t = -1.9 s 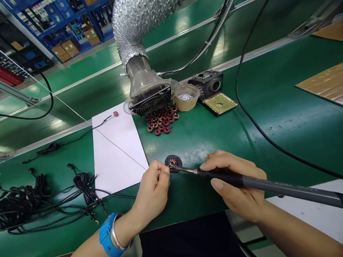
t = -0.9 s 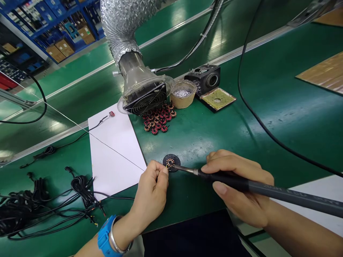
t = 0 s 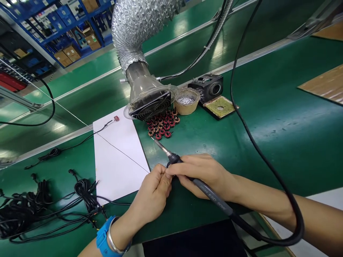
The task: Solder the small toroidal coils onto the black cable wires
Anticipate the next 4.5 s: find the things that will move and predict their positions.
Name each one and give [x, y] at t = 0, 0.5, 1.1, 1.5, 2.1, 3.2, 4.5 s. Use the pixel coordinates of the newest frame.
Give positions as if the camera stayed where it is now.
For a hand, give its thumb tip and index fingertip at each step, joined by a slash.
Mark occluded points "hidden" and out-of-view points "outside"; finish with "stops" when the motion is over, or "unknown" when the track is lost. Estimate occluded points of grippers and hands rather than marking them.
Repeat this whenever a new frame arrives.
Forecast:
soldering iron: [196, 182] [195, 185] [194, 185] [198, 186] [258, 178] [251, 178] [267, 172]
bundled black cable: [86, 193] [85, 194] [85, 193] [87, 195] [89, 195] [93, 192] [90, 193]
left hand: [170, 170]/[170, 182] [172, 172]/[171, 184] [169, 167]/[169, 180] [172, 169]/[172, 181] [173, 165]/[171, 173] [174, 166]/[173, 175] [169, 163]/[169, 171]
right hand: [180, 171]/[168, 172] [181, 174]/[167, 175] [180, 173]/[167, 170] [183, 174]/[170, 172] [218, 171]/[207, 155] [219, 175]/[210, 170] [229, 167]/[220, 160]

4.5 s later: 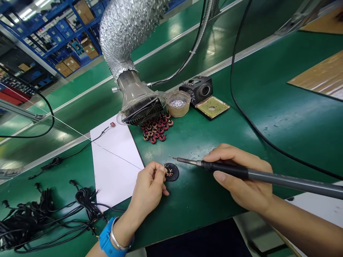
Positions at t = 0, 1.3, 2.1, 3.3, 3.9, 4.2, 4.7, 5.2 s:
soldering iron: [249, 174] [190, 174] [174, 160] [176, 170] [175, 165] [176, 165] [176, 167] [179, 165]
thin solder wire: [114, 153] [124, 159] hidden [128, 162] [125, 162] [125, 161] [125, 161] [128, 158]
red and copper toroidal coil: [169, 171] [171, 173] [158, 170] hidden hidden hidden hidden hidden
bundled black cable: [87, 201] [84, 202] [72, 209] [76, 205] stops
left hand: [163, 167]/[165, 176] [167, 181]/[166, 169] [150, 177]/[156, 175] [153, 181]/[161, 181] [150, 181]/[159, 183] [152, 180]/[161, 183] [154, 181]/[160, 183] [157, 183]/[162, 179]
right hand: [216, 170]/[207, 163] [176, 176]/[172, 172] [161, 167]/[156, 162] [165, 176]/[155, 173] [163, 185]/[154, 166] [164, 182]/[154, 165] [164, 189]/[155, 170] [163, 183]/[157, 168]

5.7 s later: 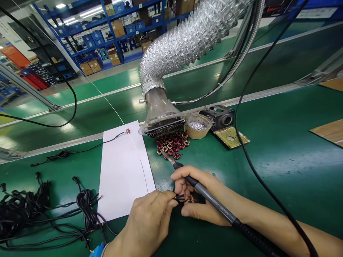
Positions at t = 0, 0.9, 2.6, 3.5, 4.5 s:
soldering iron: [198, 187] [199, 188] [178, 184] [128, 143] [128, 145]
red and copper toroidal coil: [190, 198] [184, 197] hidden hidden [123, 139]
bundled black cable: [87, 206] [86, 206] [64, 184] [66, 161] [59, 162]
left hand: [171, 202]/[176, 197] [170, 202]/[172, 203] [35, 197]/[47, 185] [53, 168]/[58, 159] [116, 145]/[115, 142]
right hand: [183, 209]/[172, 181] [184, 207]/[175, 182] [155, 171]/[142, 169] [121, 142]/[122, 138] [120, 141]/[121, 135]

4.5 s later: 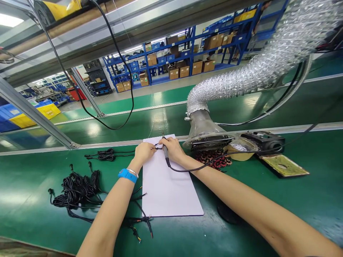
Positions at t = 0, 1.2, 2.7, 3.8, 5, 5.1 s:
soldering iron: [166, 152] [250, 170] [261, 212] [277, 208] [280, 214] [280, 216]
red and copper toroidal coil: [162, 146] [169, 148] stops
round black pad: [229, 213] [229, 213] [227, 211] [240, 207] stops
left hand: [155, 150]/[153, 147] [175, 157]/[174, 159] [224, 214]/[221, 201] [233, 200]/[226, 219] [239, 209]/[233, 221] [235, 211]/[233, 223]
right hand: [160, 147]/[160, 142] [239, 167]/[242, 163] [242, 211]/[244, 204] [255, 201]/[252, 193] [258, 203]/[250, 196] [259, 206]/[252, 200]

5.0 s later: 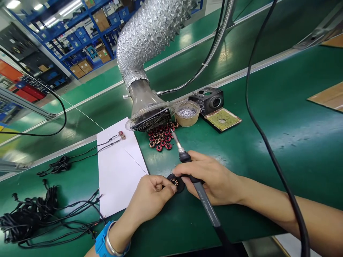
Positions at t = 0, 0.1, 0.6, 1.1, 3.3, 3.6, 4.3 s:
soldering iron: [198, 186] [199, 187] [200, 185] [189, 199] hidden [196, 187] [190, 185]
thin solder wire: [130, 155] [130, 155] [136, 154] [141, 154] hidden [67, 110] [67, 110]
bundled black cable: hidden hidden hidden hidden [17, 242] [60, 233] [52, 240]
left hand: [176, 185]/[174, 197] [174, 188]/[174, 198] [167, 184]/[168, 183] [165, 186]/[165, 195] outside [92, 243]/[96, 239] [151, 192]/[151, 196]
right hand: [185, 178]/[176, 177] [187, 181]/[177, 180] [185, 179]/[177, 177] [182, 185]/[170, 189] unknown

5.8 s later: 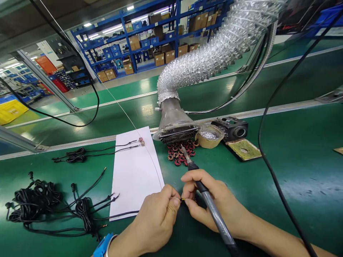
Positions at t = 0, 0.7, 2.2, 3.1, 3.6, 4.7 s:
soldering iron: [206, 195] [201, 204] [205, 215] [270, 232] [266, 211] [263, 232]
thin solder wire: [149, 153] [146, 155] [139, 163] [141, 159] [143, 158] [145, 160]
bundled black cable: [86, 212] [90, 208] [91, 209] [94, 208] [99, 207] [102, 205]
left hand: [180, 199]/[179, 208] [174, 191]/[177, 195] [178, 200]/[177, 212] [182, 197]/[181, 203] [182, 195]/[182, 201] [184, 195]/[182, 202]
right hand: [189, 199]/[183, 182] [182, 200]/[184, 194] [192, 205]/[178, 201] [234, 212]/[228, 188] [231, 200]/[225, 198] [230, 217]/[220, 209]

